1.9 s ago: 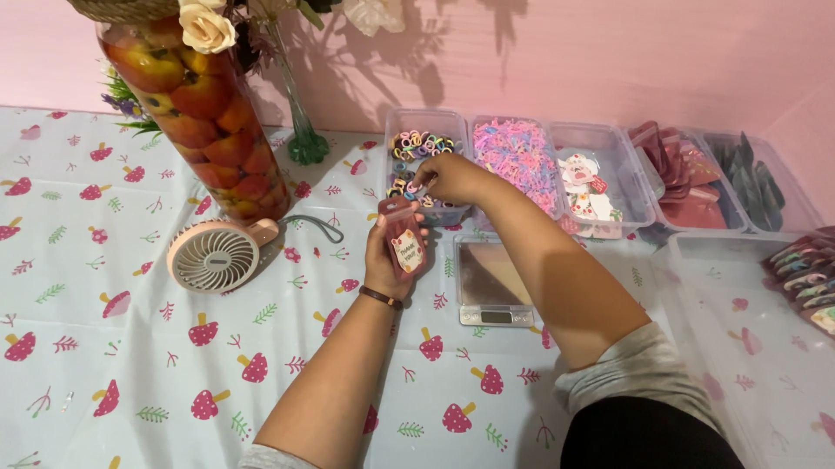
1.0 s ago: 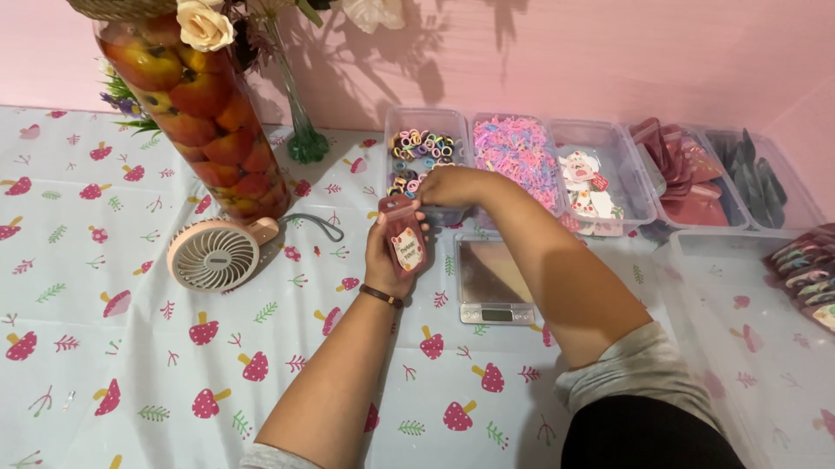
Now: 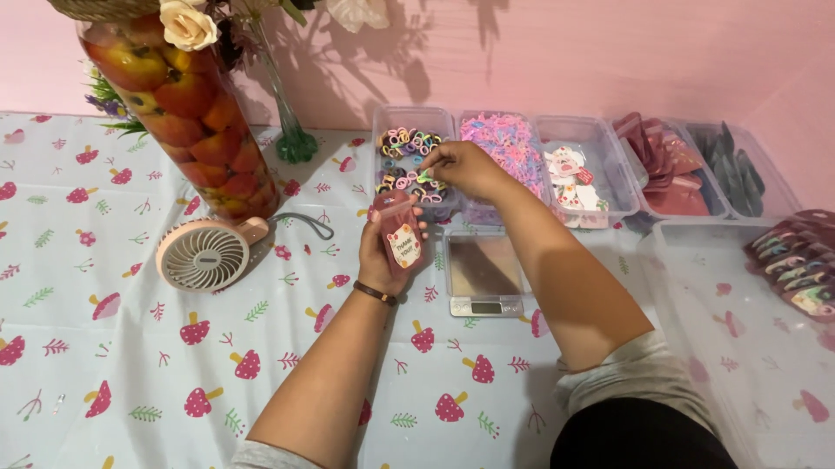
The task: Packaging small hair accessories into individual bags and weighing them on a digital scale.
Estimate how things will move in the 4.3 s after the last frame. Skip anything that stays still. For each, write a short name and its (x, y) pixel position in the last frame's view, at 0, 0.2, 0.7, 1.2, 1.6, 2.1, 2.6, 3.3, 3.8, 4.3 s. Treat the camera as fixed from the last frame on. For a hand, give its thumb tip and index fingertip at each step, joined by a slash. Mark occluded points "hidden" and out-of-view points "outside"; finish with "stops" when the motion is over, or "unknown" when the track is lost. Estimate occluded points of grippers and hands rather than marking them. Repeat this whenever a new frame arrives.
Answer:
pink zip pouch: (399, 233) (403, 233) (407, 234) (447, 248) (458, 262) (468, 266) (465, 266) (415, 233) (382, 226) (380, 224)
bunch of pastel hair ties: (424, 176) (425, 174) (438, 180) (473, 216) (481, 258) (477, 273) (462, 280) (416, 248) (384, 239) (382, 240)
left hand: (375, 211)/(414, 196) (378, 211)/(417, 197) (384, 211)/(422, 196) (435, 235)/(464, 223) (464, 250)/(477, 250) (472, 256)/(485, 254) (467, 259)/(489, 255) (391, 206)/(443, 200) (355, 205)/(394, 192) (352, 206)/(388, 192)
right hand: (430, 171)/(421, 163) (426, 176)/(424, 165) (440, 188)/(439, 168) (476, 217)/(478, 196) (486, 257)/(473, 251) (503, 266)/(475, 260) (497, 270)/(472, 266) (500, 225)/(481, 216) (446, 183)/(427, 184) (400, 207)/(381, 189)

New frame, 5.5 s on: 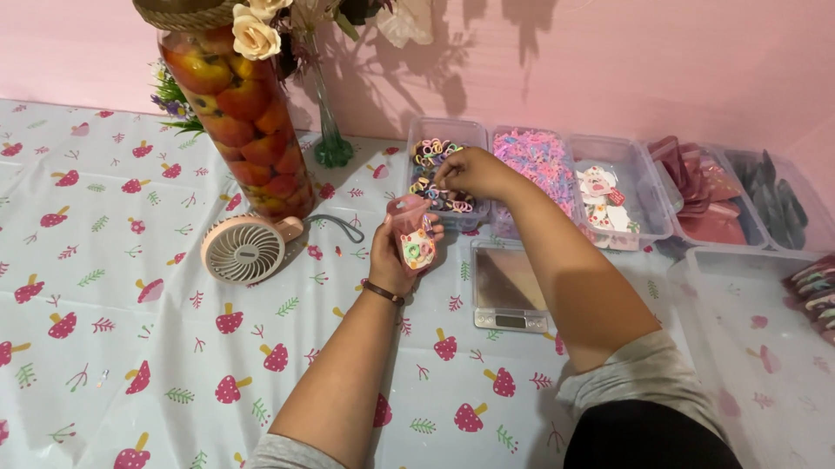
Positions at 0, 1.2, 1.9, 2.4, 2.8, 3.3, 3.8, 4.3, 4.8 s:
pink zip pouch: (414, 236) (466, 264) (415, 231) (415, 236) (418, 237) (420, 236) (425, 235) (468, 254) (478, 262)
bunch of pastel hair ties: (416, 250) (458, 276) (414, 247) (414, 253) (415, 252) (418, 253) (422, 251) (459, 270) (467, 280)
small pinch of hair ties: (434, 184) (485, 261) hidden hidden hidden hidden hidden hidden hidden
bunch of purple and dark hair ties: hidden hidden hidden hidden hidden hidden (455, 183) (505, 221) (510, 228)
left hand: (389, 216)/(426, 202) (469, 247)/(491, 248) (397, 210)/(432, 202) (391, 215)/(429, 205) (392, 214)/(433, 205) (393, 216)/(433, 208) (402, 216)/(446, 208) (452, 227)/(501, 237) (461, 233)/(509, 248)
right hand: (442, 185)/(435, 180) (496, 267)/(492, 273) (490, 177)/(474, 176) (452, 189)/(446, 191) (451, 190)/(444, 186) (441, 198)/(437, 196) (460, 193)/(451, 173) (523, 225)/(519, 211) (519, 232)/(511, 222)

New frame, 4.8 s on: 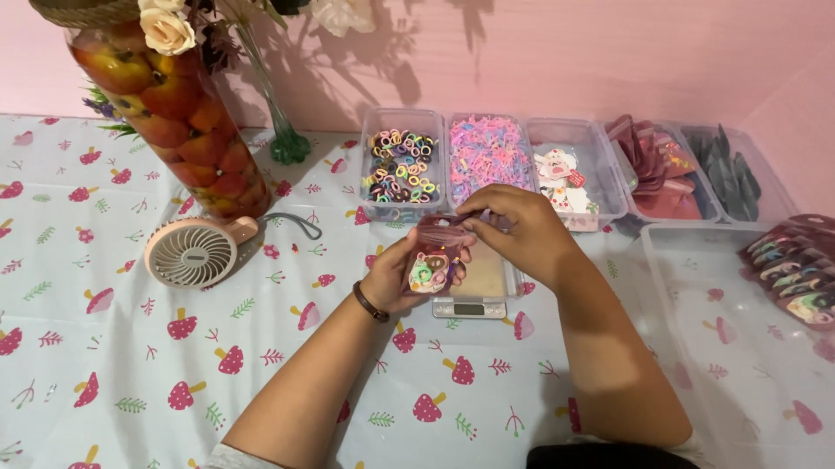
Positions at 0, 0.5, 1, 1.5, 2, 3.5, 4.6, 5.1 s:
pink zip pouch: (434, 257) (437, 263) (438, 264) (438, 268) (430, 261) (378, 229) stops
bunch of pastel hair ties: (424, 275) (426, 277) (425, 278) (427, 283) (422, 274) (379, 249) stops
bunch of purple and dark hair ties: (459, 220) (450, 239) (450, 252) (447, 266) hidden hidden hidden hidden
left hand: (415, 228)/(465, 240) (429, 236)/(471, 247) (435, 238)/(469, 253) (439, 244)/(463, 259) (426, 237)/(457, 249) (353, 211)/(396, 200) stops
right hand: (469, 224)/(459, 215) (461, 238)/(449, 234) (479, 249)/(442, 229) (460, 264)/(450, 266) (464, 250)/(435, 233) (455, 180)/(444, 176) (398, 168)/(389, 171) (409, 174)/(400, 170)

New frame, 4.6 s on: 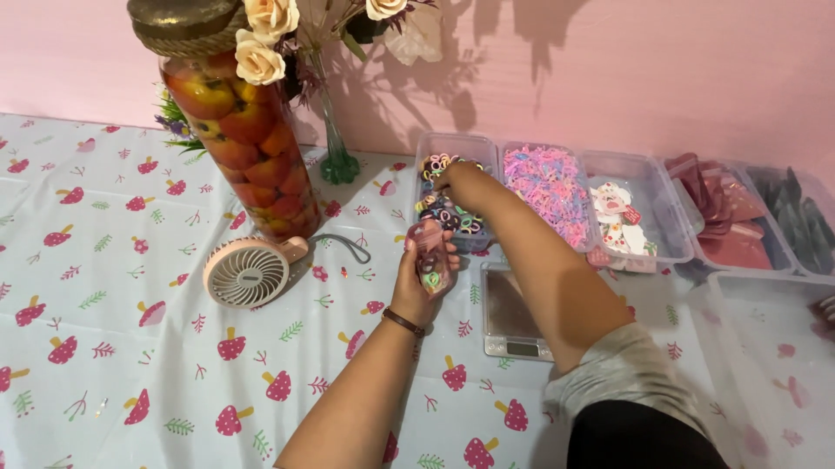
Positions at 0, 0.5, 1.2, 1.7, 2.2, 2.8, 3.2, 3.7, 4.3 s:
pink zip pouch: (431, 257) (431, 256) (472, 278) (507, 309) (507, 302) (505, 296) (511, 286) (512, 289) (523, 272)
bunch of pastel hair ties: (431, 279) (433, 280) (464, 300) (496, 327) (499, 328) (496, 318) hidden hidden hidden
bunch of yellow and black hair ties: hidden (458, 202) (509, 260) (526, 319) (516, 308) (511, 299) (511, 287) (512, 288) (527, 273)
left hand: (408, 241)/(447, 234) (411, 240)/(451, 233) (464, 262)/(499, 261) (509, 296)/(526, 309) (494, 280)/(540, 289) (482, 272)/(532, 288) (505, 268)/(499, 268) (508, 271)/(504, 269) (500, 278)/(490, 252)
right hand: (448, 195)/(438, 198) (464, 204)/(455, 200) (514, 257)/(511, 248) (537, 311)/(523, 308) (567, 300)/(526, 284) (530, 293)/(526, 283) (520, 280)/(519, 253) (520, 278)/(524, 277) (555, 272)/(549, 257)

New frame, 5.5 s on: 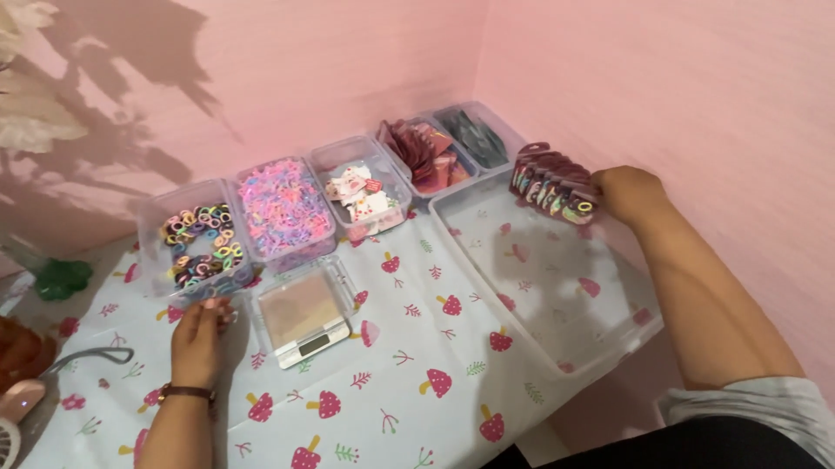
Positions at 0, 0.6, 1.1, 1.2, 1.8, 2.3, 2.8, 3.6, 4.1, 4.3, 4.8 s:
pink zip pouch: hidden hidden hidden hidden (444, 143) (339, 133) (238, 251) (270, 302) (227, 286) (221, 287) (219, 292)
left hand: (212, 302)/(227, 301) (209, 302)/(225, 300) (207, 301)/(226, 301) (209, 302)/(226, 303) (210, 306)/(228, 307) (207, 292)/(214, 292) (201, 272)/(221, 223) (272, 296)/(285, 267) (175, 269)/(239, 246) (163, 272)/(235, 248) (161, 273)/(230, 252)
right hand: (602, 196)/(596, 199) (610, 189)/(598, 178) (493, 160)/(496, 156) (464, 166)/(468, 160) (441, 151)/(449, 146) (368, 152)/(370, 137) (287, 244)/(281, 229) (265, 286)/(271, 294) (364, 153)/(359, 156) (368, 183)/(359, 184) (367, 203)/(365, 198)

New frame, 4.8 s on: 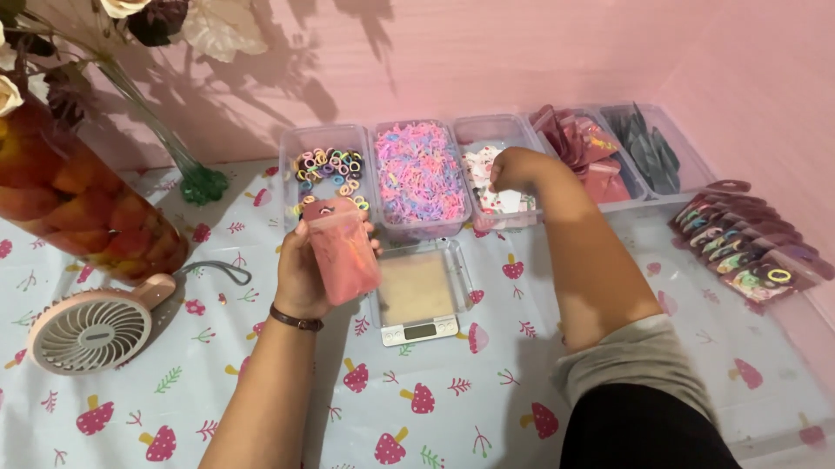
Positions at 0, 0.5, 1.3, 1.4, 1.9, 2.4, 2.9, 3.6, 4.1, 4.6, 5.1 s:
pink zip pouch: (342, 251) (345, 250) (375, 281) (380, 279) (376, 264) (273, 227) (266, 229) (262, 230) (279, 232) (302, 236) (320, 250)
thank-you card: hidden (495, 175) (385, 236) (384, 254) (374, 278) (280, 241) (274, 240) (271, 241) (285, 247) (308, 250) (322, 267)
bunch of dark and blue hair ties: hidden hidden hidden hidden hidden hidden hidden (319, 201) (321, 202) (345, 198) (357, 204)
left hand: (299, 219)/(359, 211) (307, 217)/(363, 212) (370, 248)/(404, 247) (372, 247)/(407, 247) (375, 236)/(403, 249) (224, 203)/(283, 189) (214, 209)/(276, 191) (208, 212)/(275, 192) (233, 210)/(298, 197) (264, 212)/(321, 204) (293, 215)/(348, 218)
right hand: (495, 192)/(492, 186) (508, 160)/(503, 155) (410, 222)/(402, 209) (405, 238)/(394, 231) (408, 252)/(391, 244) (359, 205)/(348, 203) (309, 226)/(318, 214) (332, 206)/(319, 196) (332, 203)/(319, 192) (346, 203)/(342, 190) (358, 209)/(358, 190)

